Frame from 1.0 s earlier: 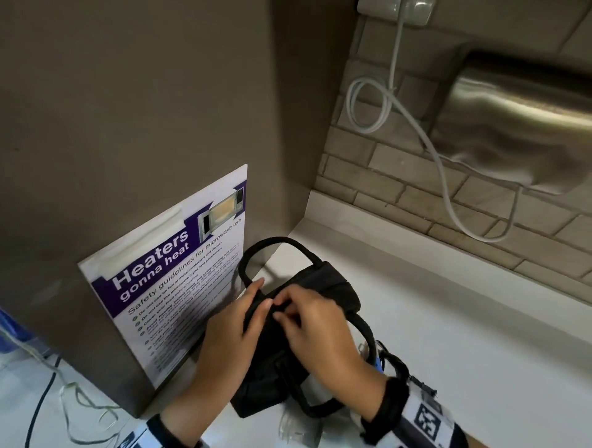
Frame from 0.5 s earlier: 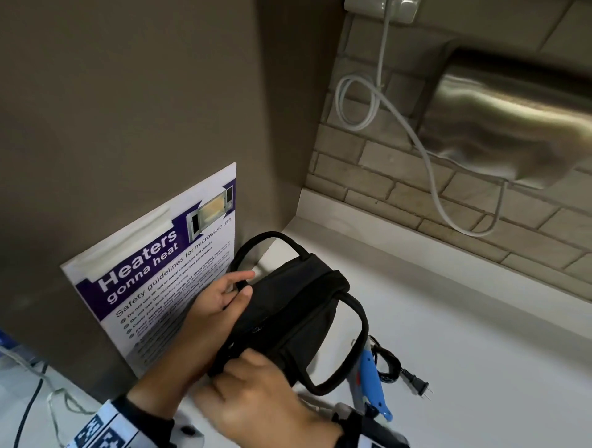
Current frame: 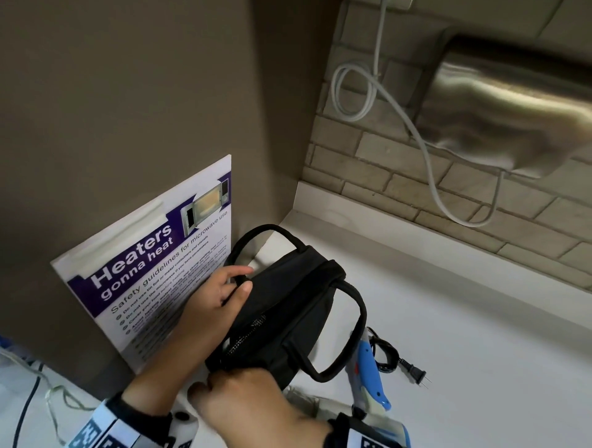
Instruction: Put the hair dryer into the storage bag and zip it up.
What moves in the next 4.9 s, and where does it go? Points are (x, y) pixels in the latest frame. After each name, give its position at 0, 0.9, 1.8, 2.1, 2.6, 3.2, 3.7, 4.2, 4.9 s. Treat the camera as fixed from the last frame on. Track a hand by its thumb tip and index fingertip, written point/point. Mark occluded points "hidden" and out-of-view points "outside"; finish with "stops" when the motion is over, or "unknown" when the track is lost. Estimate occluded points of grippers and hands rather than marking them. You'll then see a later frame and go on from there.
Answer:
black zippered storage bag: (276, 319) (287, 331) (287, 331) (287, 331) (287, 331) (287, 331) (283, 337) (276, 330) (280, 328)
white and blue hair dryer: (359, 411) (382, 436) (448, 444) (441, 359) (405, 346) (419, 358) (384, 295) (321, 339) (265, 340)
left hand: (251, 284)/(257, 270) outside/(364, 402) (393, 416)/(415, 427) (420, 372)/(427, 334) (382, 343)/(349, 289) (394, 358)/(361, 281) (284, 283)/(272, 256) (254, 277)/(254, 281) (253, 277)/(254, 281)
right hand: (241, 413)/(244, 401) (383, 343)/(368, 329) (460, 313)/(444, 308) (541, 277)/(531, 270) (451, 278)/(439, 263) (390, 392)/(368, 341) (386, 322)/(375, 291) (362, 291)/(339, 275) (304, 324)/(275, 325)

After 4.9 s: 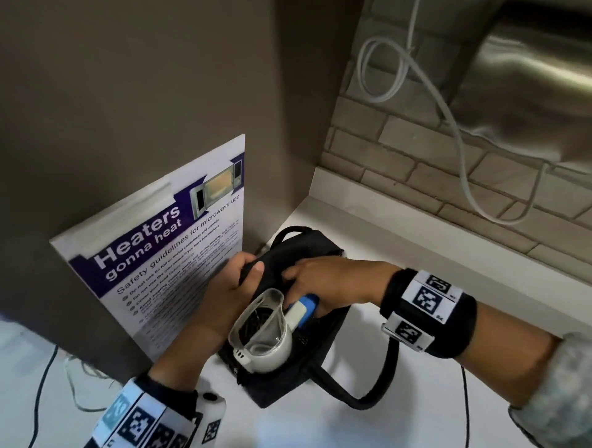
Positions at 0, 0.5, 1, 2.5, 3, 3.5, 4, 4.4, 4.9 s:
black zippered storage bag: (289, 319) (292, 317) (289, 316) (305, 309) (313, 310) (323, 305) (324, 302) (312, 309) (318, 311)
white and blue hair dryer: (271, 333) (277, 321) (286, 320) hidden hidden hidden hidden hidden hidden
left hand: (263, 264)/(264, 268) (270, 264)/(275, 269) (267, 327)/(274, 259) (261, 317)/(248, 334) (249, 327)/(248, 338) (268, 310)/(268, 328) (276, 325)/(277, 301) (298, 310)/(300, 290) (303, 306)/(301, 299)
right hand: (314, 315)/(284, 314) (304, 314)/(292, 306) (301, 301)/(295, 291) (339, 282)/(328, 282) (310, 294)/(311, 292) (276, 314)/(281, 317) (281, 306)/(284, 310) (308, 286)/(309, 289) (339, 269)/(341, 274)

